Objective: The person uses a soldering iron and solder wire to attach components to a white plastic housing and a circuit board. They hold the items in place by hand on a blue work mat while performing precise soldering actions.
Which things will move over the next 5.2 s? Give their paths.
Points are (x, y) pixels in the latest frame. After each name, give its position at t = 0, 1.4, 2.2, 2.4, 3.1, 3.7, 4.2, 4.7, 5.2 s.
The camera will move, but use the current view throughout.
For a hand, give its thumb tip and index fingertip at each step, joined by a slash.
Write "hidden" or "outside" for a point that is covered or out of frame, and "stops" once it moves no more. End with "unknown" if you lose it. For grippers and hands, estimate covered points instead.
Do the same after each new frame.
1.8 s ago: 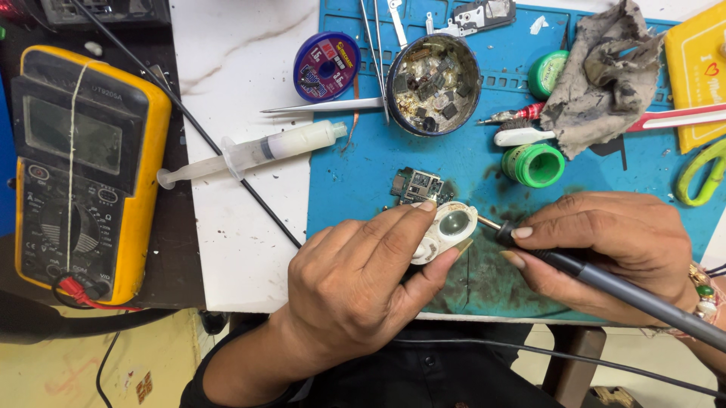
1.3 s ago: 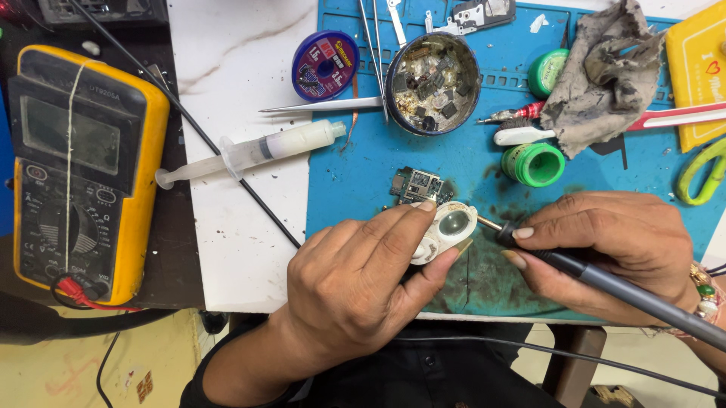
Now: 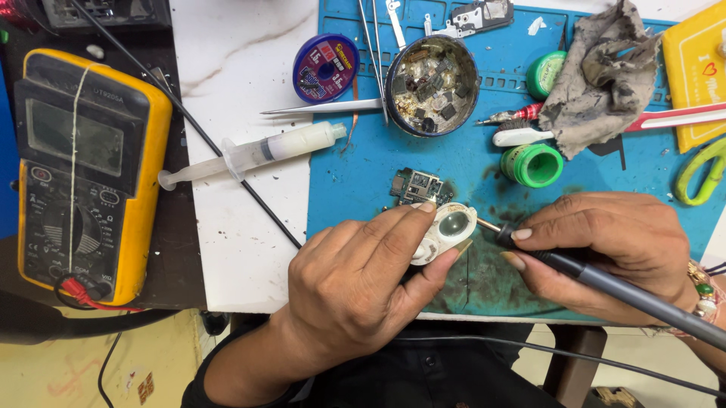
white magnifying loupe: (446, 232) (446, 233) (446, 231) (446, 231) (446, 232) (447, 231) (423, 215) (418, 215) (417, 216)
left hand: (452, 252)/(427, 207) (450, 250)/(428, 206) (452, 252)/(426, 206) (452, 252)/(427, 206) (453, 253)/(427, 209) (454, 252)/(428, 207) (434, 236)/(401, 186) (424, 230)/(400, 184) (427, 233)/(399, 187)

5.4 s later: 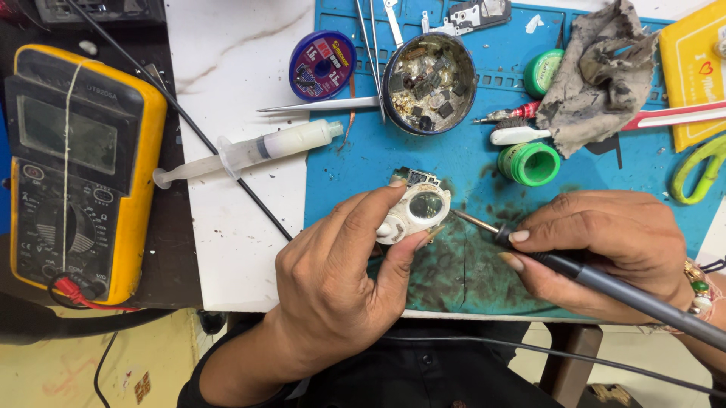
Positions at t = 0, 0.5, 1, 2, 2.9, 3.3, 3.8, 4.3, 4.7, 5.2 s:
white magnifying loupe: (414, 213) (416, 213) (417, 214) (419, 214) (445, 234) stops
black and grey soldering iron: (590, 278) (592, 275) (592, 278) (614, 262) (596, 273) (593, 271) stops
left hand: (424, 230)/(398, 187) (428, 231)/(398, 188) (428, 232)/(398, 188) (428, 233)/(401, 188) (442, 253)/(428, 206) stops
right hand: (518, 261)/(522, 240) (516, 259)/(526, 235) (517, 259)/(522, 237) (549, 234)/(570, 224) (522, 255)/(537, 237) (520, 256)/(533, 235) (520, 257)/(531, 236) (519, 260)/(531, 237) (516, 255)/(528, 232) (516, 256)/(527, 230)

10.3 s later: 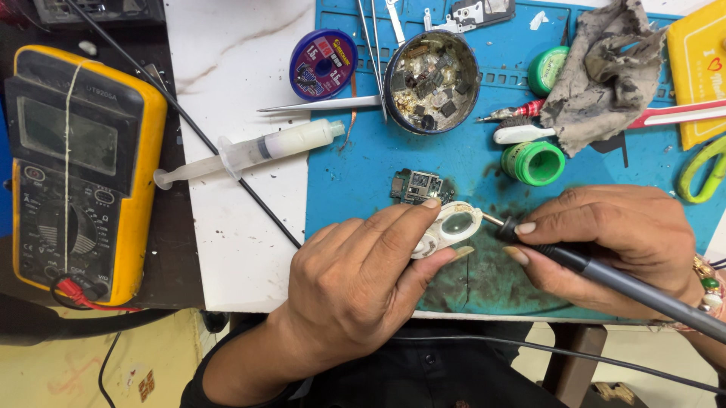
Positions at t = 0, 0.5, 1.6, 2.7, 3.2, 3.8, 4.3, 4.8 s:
white magnifying loupe: (448, 228) (449, 228) (450, 228) (450, 229) (442, 227) (416, 213) (440, 226) (453, 224)
black and grey soldering iron: (596, 272) (596, 270) (597, 272) (596, 274) (604, 264) (572, 314) (598, 275) (597, 276)
left hand: (452, 255)/(430, 202) (452, 254)/(430, 203) (452, 254)/(430, 202) (449, 256)/(430, 204) (446, 247)/(421, 198) (426, 235)/(395, 178) (445, 249)/(424, 191) (449, 252)/(439, 192)
right hand: (522, 256)/(530, 230) (520, 254)/(530, 229) (522, 255)/(532, 233) (523, 259)/(529, 236) (534, 244)/(554, 223) (522, 283)/(508, 265) (530, 254)/(544, 227) (530, 256)/(537, 233)

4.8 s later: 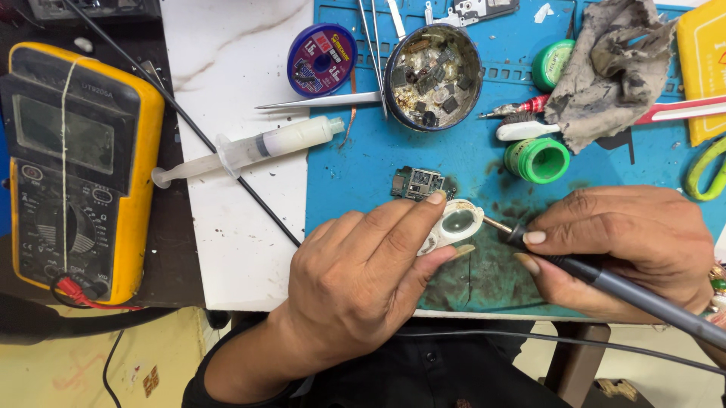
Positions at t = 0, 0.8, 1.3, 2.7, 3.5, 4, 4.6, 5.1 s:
right hand: (531, 257)/(537, 233) (525, 261)/(530, 235) (525, 258)/(531, 232) (524, 252)/(528, 229) (523, 255)/(527, 229) (524, 251)/(526, 229) (520, 263)/(522, 234) (522, 255)/(525, 229)

